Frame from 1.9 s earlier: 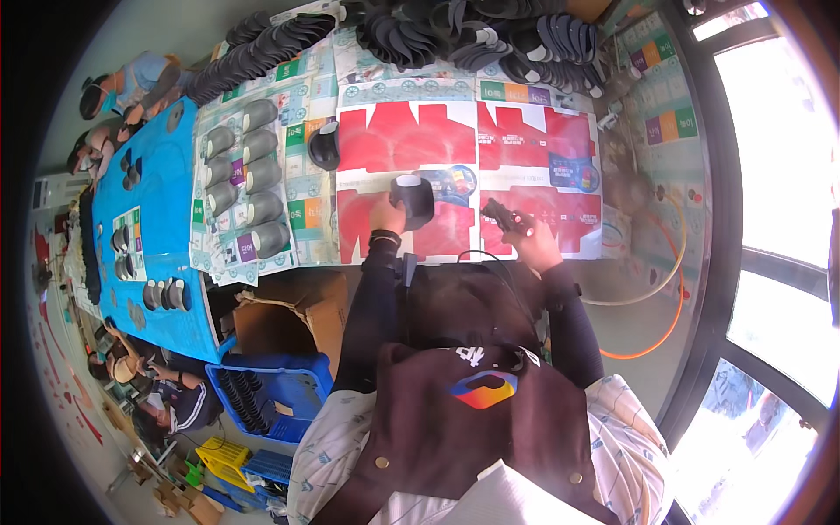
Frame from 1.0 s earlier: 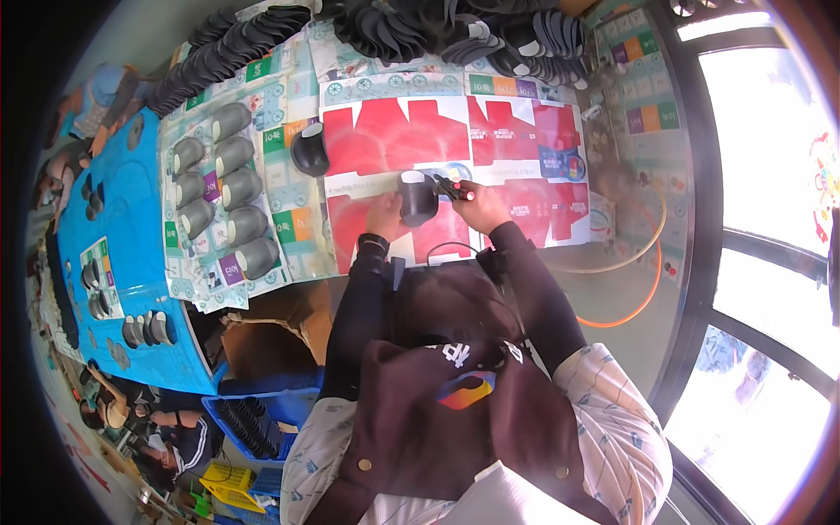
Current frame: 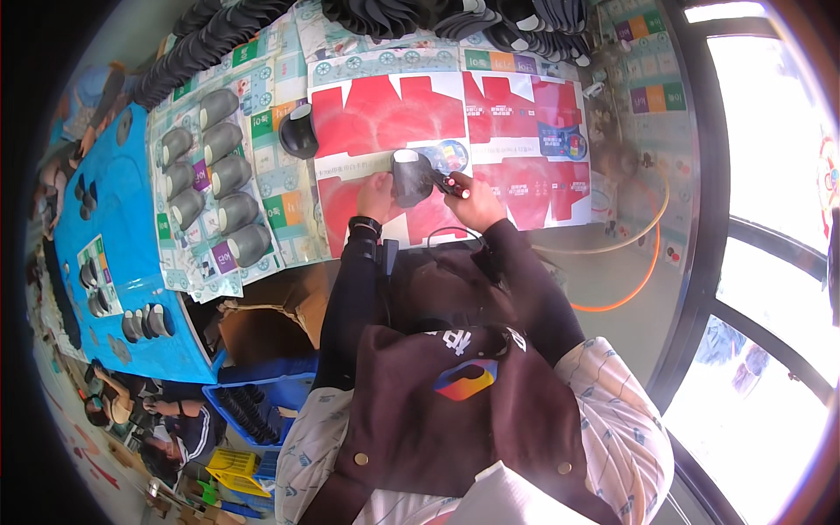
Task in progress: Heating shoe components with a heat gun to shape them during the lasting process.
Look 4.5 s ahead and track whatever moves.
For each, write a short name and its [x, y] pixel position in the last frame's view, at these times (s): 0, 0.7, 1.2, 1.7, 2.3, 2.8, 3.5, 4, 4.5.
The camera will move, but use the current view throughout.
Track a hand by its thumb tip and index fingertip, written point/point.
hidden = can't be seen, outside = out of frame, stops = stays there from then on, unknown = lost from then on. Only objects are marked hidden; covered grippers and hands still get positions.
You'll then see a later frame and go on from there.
black spray gun with hoses: [449, 184] [452, 193] [449, 196] [440, 170] [443, 167] [452, 184] [463, 170] [516, 174] [512, 181]
black shoe piece with white tab: [411, 177] [412, 178] [413, 178] [413, 177] [413, 177] [413, 177] [397, 176] [270, 213] [200, 232]
left hand: [389, 171]/[388, 171] [391, 174]/[389, 173] [396, 174]/[389, 173] [354, 178]/[354, 180] [355, 172]/[356, 175] [369, 170]/[368, 173] [377, 177]/[370, 180] [257, 237]/[251, 231] [229, 227]/[224, 235]
right hand: [451, 192]/[450, 184] [459, 198]/[459, 191] [455, 201]/[455, 193] [447, 182]/[443, 182] [451, 179]/[447, 175] [454, 193]/[450, 184] [470, 185]/[469, 169] [518, 187]/[509, 177] [518, 198]/[510, 186]

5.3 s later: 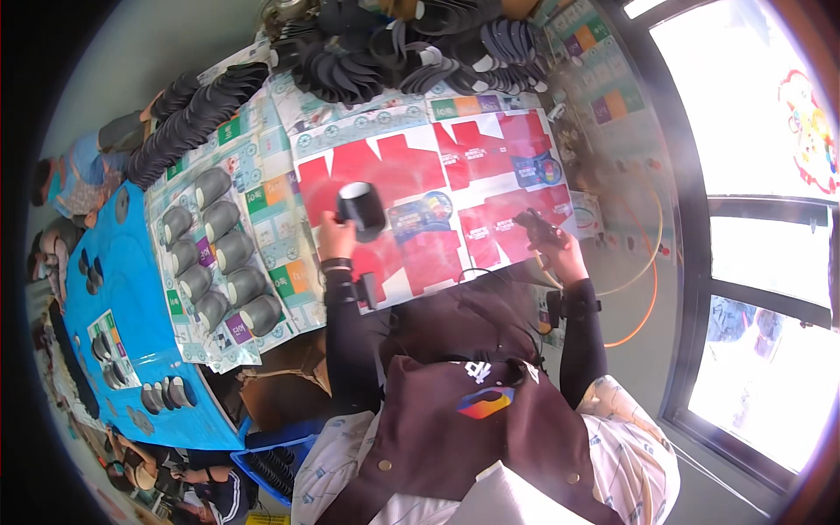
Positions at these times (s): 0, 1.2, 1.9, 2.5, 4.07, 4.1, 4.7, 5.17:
black spray gun with hoses: [539, 230] [493, 202] [496, 192] [499, 204] [484, 195] [486, 192] [491, 198] [506, 199]
black shoe piece with white tab: [361, 210] [459, 202] [461, 203] [463, 201] [465, 201] [465, 201] [465, 201] [447, 206]
left hand: [349, 216]/[338, 213] [438, 206]/[432, 207] [440, 205]/[433, 204] [435, 204]/[433, 204] [399, 213]/[399, 215] [399, 213]/[399, 214] [406, 209]/[403, 214] [432, 207]/[424, 211]
right hand: [540, 242]/[535, 229] [497, 205]/[495, 201] [501, 196]/[502, 194] [499, 209]/[497, 204] [493, 202]/[492, 204] [494, 203]/[490, 204] [494, 206]/[487, 201] [524, 207]/[517, 193]

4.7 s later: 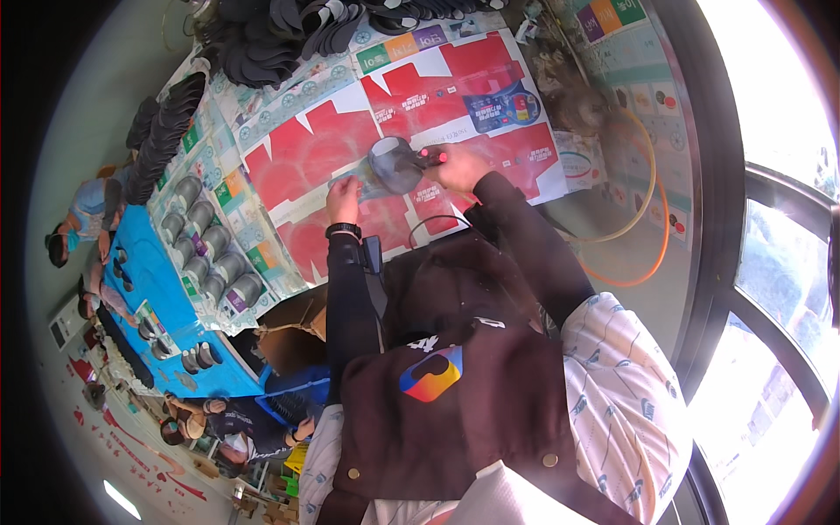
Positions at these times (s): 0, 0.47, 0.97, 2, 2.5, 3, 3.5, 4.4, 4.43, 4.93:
black spray gun with hoses: [425, 156] [447, 154] [473, 166] [421, 204] [472, 261] [493, 248] [513, 203] [498, 169] [493, 172] [428, 216]
black shoe piece with white tab: [394, 164] [377, 172] [241, 302] [197, 309] [197, 309] [197, 309] hidden hidden hidden hidden
stack of black shoe pieces: [339, 27] [339, 27] [339, 27] [339, 27] [339, 27] [327, 16] [340, 18] [225, 187] [223, 191] [215, 174]
left hand: [353, 172]/[355, 175] [382, 165]/[377, 169] [256, 308]/[250, 303] [240, 180]/[239, 175] [316, 4]/[280, 14] [326, 29]/[312, 21] [320, 22]/[348, 4] [212, 204]/[222, 192] [212, 204]/[222, 191] [190, 175]/[175, 186]
right hand: [426, 167]/[424, 159] [471, 162]/[466, 144] [484, 179]/[472, 172] [423, 224]/[421, 202] [470, 277]/[470, 258] [488, 264]/[489, 246] [517, 221]/[513, 200] [504, 189]/[491, 166] [500, 191]/[487, 169] [432, 235]/[421, 209]

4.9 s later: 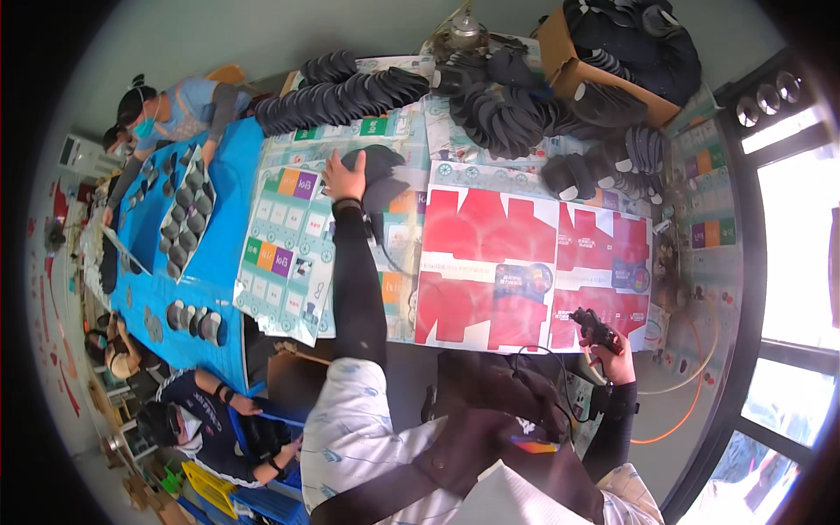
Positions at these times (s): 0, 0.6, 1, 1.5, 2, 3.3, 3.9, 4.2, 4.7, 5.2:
black spray gun with hoses: [595, 329] [589, 347] [589, 352] [601, 327] [615, 305] [536, 286] [549, 284] [541, 289] [537, 307] [541, 304]
black shoe piece with white tab: hidden hidden hidden hidden [472, 326] [508, 280] [513, 281] [509, 280] [509, 280] [516, 281]
left hand: [363, 157]/[330, 150] [369, 152]/[348, 138] [391, 138]/[389, 124] [411, 128]/[410, 123] [440, 314]/[433, 300] [484, 272]/[482, 269] [490, 273]/[486, 269] [484, 272]/[482, 268] [485, 272]/[482, 268] [500, 274]/[488, 269]
right hand: [593, 344]/[590, 323] [589, 362]/[587, 345] [589, 365]/[587, 349] [601, 342]/[597, 325] [612, 319]/[610, 308] [539, 290]/[540, 285] [551, 292]/[550, 286] [543, 295]/[542, 288] [540, 312]/[537, 301] [546, 307]/[546, 300]

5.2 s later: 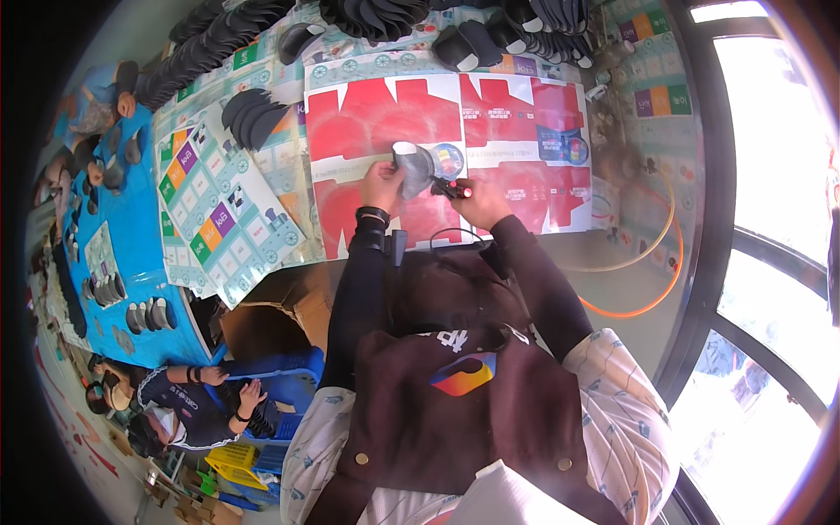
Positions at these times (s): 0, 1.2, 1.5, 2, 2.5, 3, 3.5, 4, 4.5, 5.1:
black spray gun with hoses: [449, 189] [432, 167] [443, 171] [492, 169] [509, 164] [497, 174] [500, 180] [494, 180] [506, 192] [469, 178]
black shoe piece with white tab: [412, 169] [411, 168] [411, 168] [406, 168] [246, 172] [216, 130] [202, 135] stops
black shoe piece with white tab: hidden hidden hidden hidden hidden hidden [226, 103] [351, 166] [401, 182] [438, 178]
left hand: [402, 166]/[391, 163] [326, 196]/[319, 190] [307, 203]/[303, 203] [391, 171]/[385, 173] [241, 196]/[238, 188] [206, 151]/[204, 145] [241, 97]/[232, 98] [378, 185]/[371, 177] [382, 182]/[370, 170] [413, 176]/[405, 170]
right hand: [454, 192]/[455, 184] [441, 178]/[438, 175] [446, 180]/[441, 174] [490, 183]/[490, 174] [513, 175]/[503, 168] [498, 188]/[488, 173] [505, 196]/[496, 183] [497, 192]/[491, 177] [505, 204]/[502, 189] [472, 185]/[474, 178]

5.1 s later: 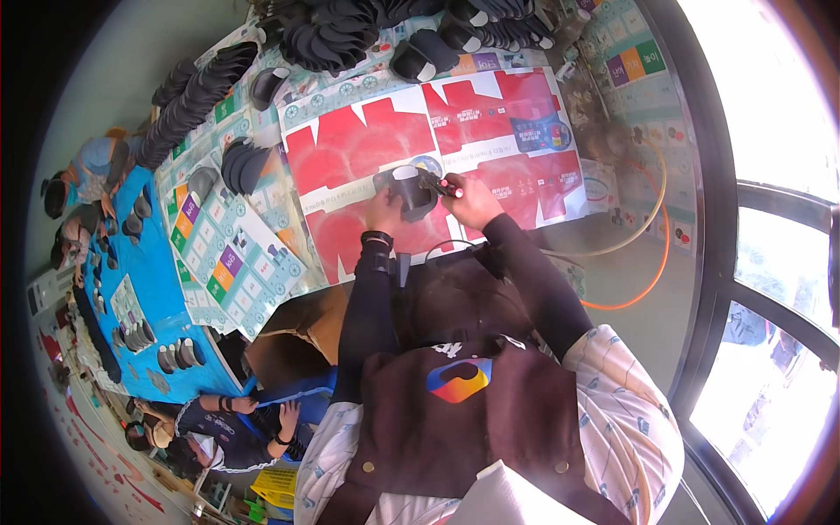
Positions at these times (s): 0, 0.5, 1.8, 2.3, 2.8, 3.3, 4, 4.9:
black spray gun with hoses: [442, 186] [451, 184] [452, 194] [446, 199] [443, 172] [435, 185] [444, 200] [497, 171]
black shoe piece with white tab: [413, 192] [414, 192] [411, 192] [410, 191] [419, 189] [419, 189] [419, 189] [246, 218]
left hand: [399, 193]/[392, 187] [403, 191]/[398, 185] [399, 193]/[398, 192] [397, 193]/[388, 193] [368, 205]/[364, 202] [355, 210]/[356, 208] [372, 197]/[371, 198] [260, 232]/[256, 230]
right hand: [445, 193]/[449, 186] [454, 192]/[456, 185] [457, 201]/[458, 194] [448, 209]/[446, 202] [447, 185]/[447, 184] [447, 194]/[446, 193] [449, 207]/[450, 203] [504, 186]/[493, 176]

